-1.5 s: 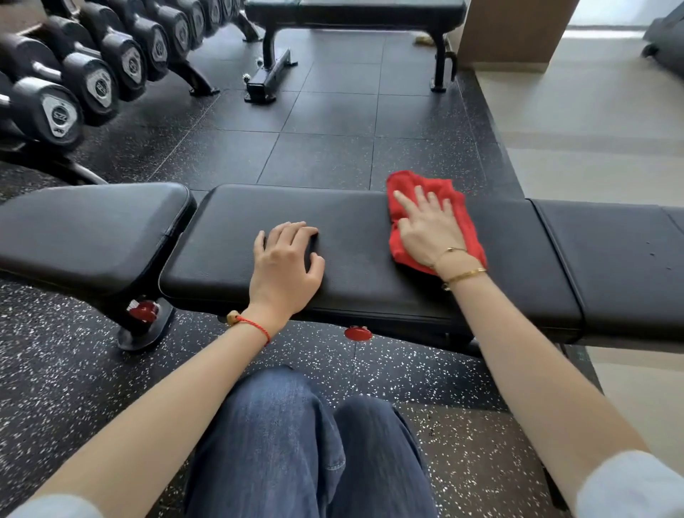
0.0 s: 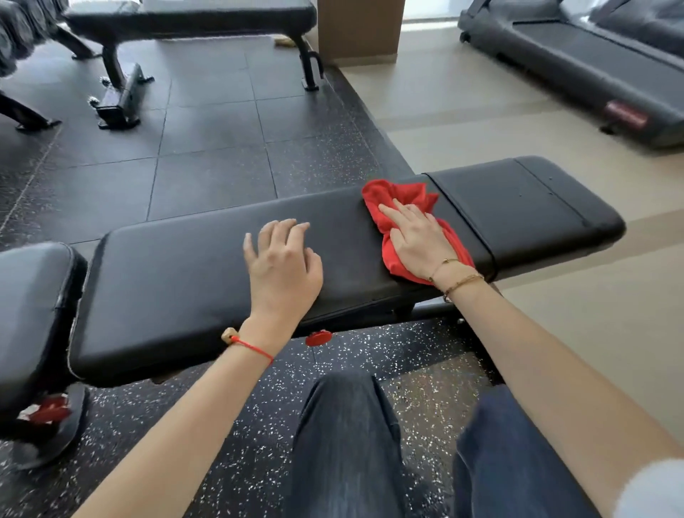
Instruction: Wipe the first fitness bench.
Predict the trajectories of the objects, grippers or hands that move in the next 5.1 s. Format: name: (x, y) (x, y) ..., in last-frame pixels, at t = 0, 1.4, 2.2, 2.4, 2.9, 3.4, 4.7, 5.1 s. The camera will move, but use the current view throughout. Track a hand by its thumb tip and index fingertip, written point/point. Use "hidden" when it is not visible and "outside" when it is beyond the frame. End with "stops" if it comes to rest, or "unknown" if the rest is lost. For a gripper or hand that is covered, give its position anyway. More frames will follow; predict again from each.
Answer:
red cleaning cloth: (415, 230) (540, 198) (554, 188) (574, 209) (542, 221) (582, 207) (485, 217) (502, 182)
left hand: (304, 253)/(302, 227) (450, 234)/(437, 215) (449, 233)/(438, 214) (449, 235)/(436, 213) (450, 234)/(438, 214) (452, 233)/(438, 214) (454, 233)/(436, 214) (449, 235)/(435, 216)
right hand: (394, 229)/(382, 204) (526, 199)/(509, 176) (539, 186)/(524, 166) (560, 209)/(544, 184) (525, 226)/(504, 201) (570, 203)/(553, 181) (471, 221)/(450, 196) (485, 182)/(471, 162)

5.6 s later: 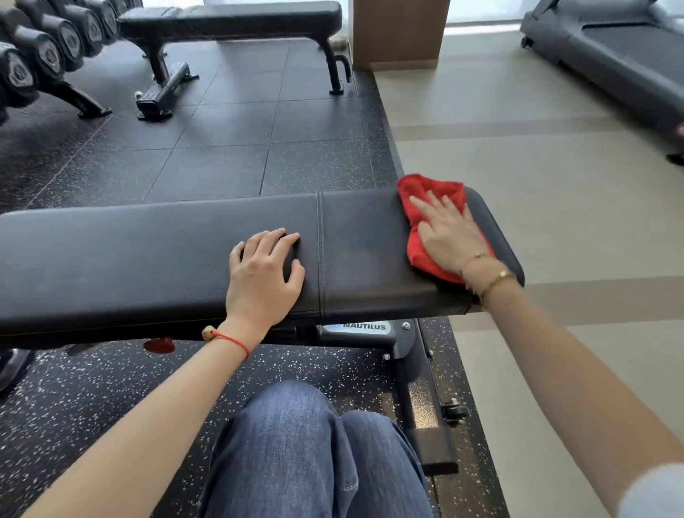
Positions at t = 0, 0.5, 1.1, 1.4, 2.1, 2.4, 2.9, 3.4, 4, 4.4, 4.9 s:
red cleaning cloth: (441, 226) (477, 241) (366, 264) (401, 220) (372, 229) (419, 271) (478, 261) (433, 206) (341, 216) (317, 254) (302, 266)
left hand: (293, 261)/(291, 238) (294, 263)/(292, 238) (293, 262)/(291, 238) (294, 261)/(292, 238) (294, 261)/(292, 237) (293, 261)/(292, 238) (292, 262)/(291, 238) (294, 263)/(291, 237) (226, 264)/(220, 242) (218, 266)/(216, 245) (218, 266)/(217, 245)
right hand: (424, 222)/(416, 195) (460, 235)/(450, 206) (338, 269)/(319, 236) (377, 216)/(372, 188) (345, 228)/(342, 198) (394, 271)/(385, 234) (458, 252)/(452, 218) (406, 199)/(399, 178) (313, 212)/(305, 188) (295, 256)/(276, 225) (273, 272)/(258, 237)

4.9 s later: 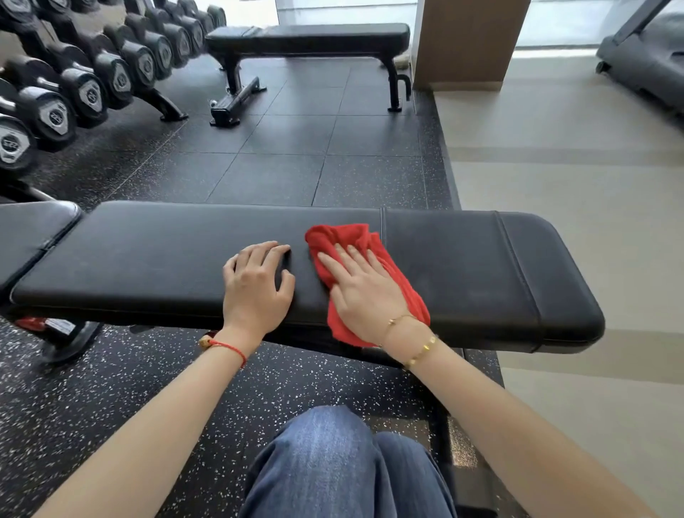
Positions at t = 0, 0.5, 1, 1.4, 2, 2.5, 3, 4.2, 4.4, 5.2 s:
red cleaning cloth: (363, 281) (391, 269) (335, 262) (380, 242) (423, 244) (500, 279) (546, 298) (481, 294) (516, 277) (552, 290)
left hand: (284, 271)/(284, 251) (285, 272)/(283, 251) (285, 271)/(283, 251) (284, 270)/(283, 251) (306, 271)/(303, 250) (380, 277)/(377, 253) stops
right hand: (336, 284)/(324, 248) (363, 268)/(355, 234) (306, 262)/(299, 229) (358, 241)/(353, 212) (402, 239)/(401, 211) (479, 270)/(479, 236) (527, 289)/(529, 254) (458, 290)/(448, 252) (494, 266)/(491, 233) (532, 279)/(530, 246)

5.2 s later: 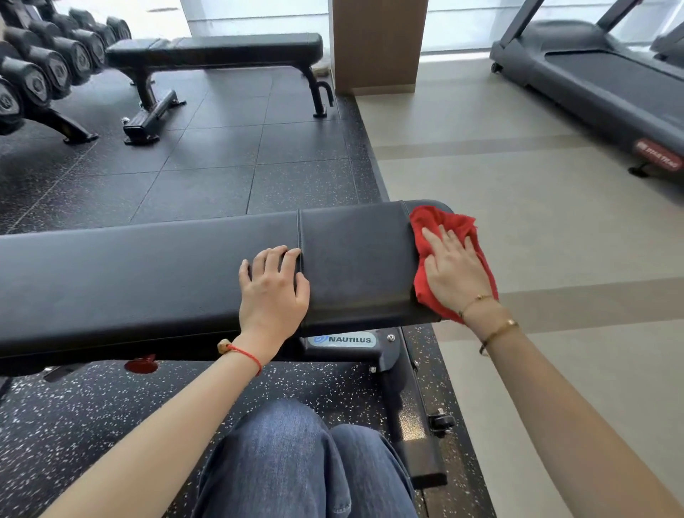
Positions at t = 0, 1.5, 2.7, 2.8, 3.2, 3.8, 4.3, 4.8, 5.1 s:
red cleaning cloth: (451, 262) (301, 272) (272, 283) (294, 269) (254, 260) (312, 253) (368, 258) (371, 261) (399, 234)
left hand: (296, 276)/(292, 254) (180, 284)/(171, 264) (176, 283)/(174, 263) (177, 282)/(175, 263) (175, 282)/(174, 263) (183, 282)/(180, 264) (248, 280)/(240, 261) stops
right hand: (433, 255)/(429, 226) (277, 273)/(256, 245) (250, 288)/(227, 255) (273, 269)/(257, 238) (225, 264)/(211, 235) (287, 251)/(280, 221) (350, 251)/(344, 220) (351, 257)/(340, 227) (376, 230)/(375, 204)

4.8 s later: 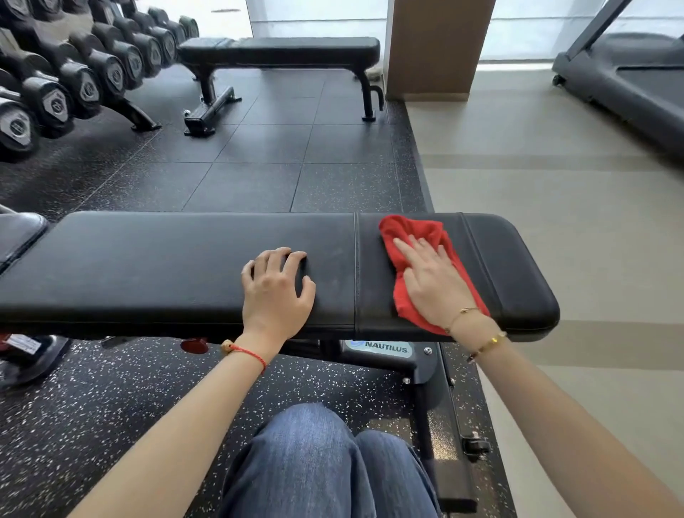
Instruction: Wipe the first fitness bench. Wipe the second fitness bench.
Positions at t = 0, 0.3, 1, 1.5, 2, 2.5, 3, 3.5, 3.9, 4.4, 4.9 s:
red cleaning cloth: (429, 272) (459, 249) (493, 243) (398, 279) (367, 259) (375, 280) (369, 281) (351, 267) (356, 167) hidden hidden
left hand: (304, 278)/(299, 260) (305, 280)/(299, 260) (307, 277)/(300, 260) (304, 280)/(298, 261) (305, 278)/(299, 259) (306, 278)/(300, 262) (306, 277)/(299, 259) (298, 275)/(294, 254) (233, 153)/(246, 140) unknown
right hand: (409, 267)/(399, 235) (436, 242)/(436, 215) (473, 230)/(476, 208) (371, 276)/(360, 244) (341, 257)/(330, 230) (381, 265)/(406, 232) (369, 270)/(387, 269) (349, 246)/(356, 247) (363, 145)/(378, 146) unknown

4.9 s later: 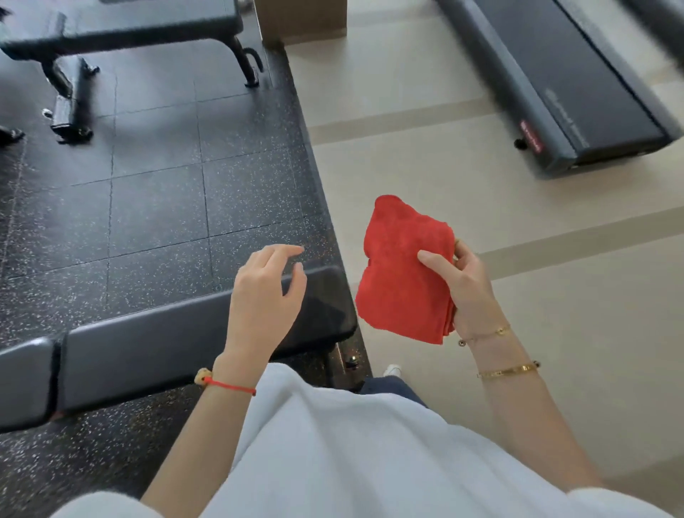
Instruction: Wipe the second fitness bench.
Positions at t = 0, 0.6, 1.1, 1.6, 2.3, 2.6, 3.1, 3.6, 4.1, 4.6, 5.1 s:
red cleaning cloth: (406, 272) (459, 171) (384, 26) outside outside outside outside outside outside (193, 4) (200, 1)
left hand: (297, 268)/(301, 254) (357, 181)/(356, 171) (309, 42)/(308, 36) outside outside outside outside outside outside (173, 12)/(171, 6) (173, 11)/(171, 7)
right hand: (416, 252)/(422, 239) (467, 149)/(465, 143) (388, 6)/(387, 3) outside outside outside outside outside outside (184, 7)/outside (192, 3)/outside

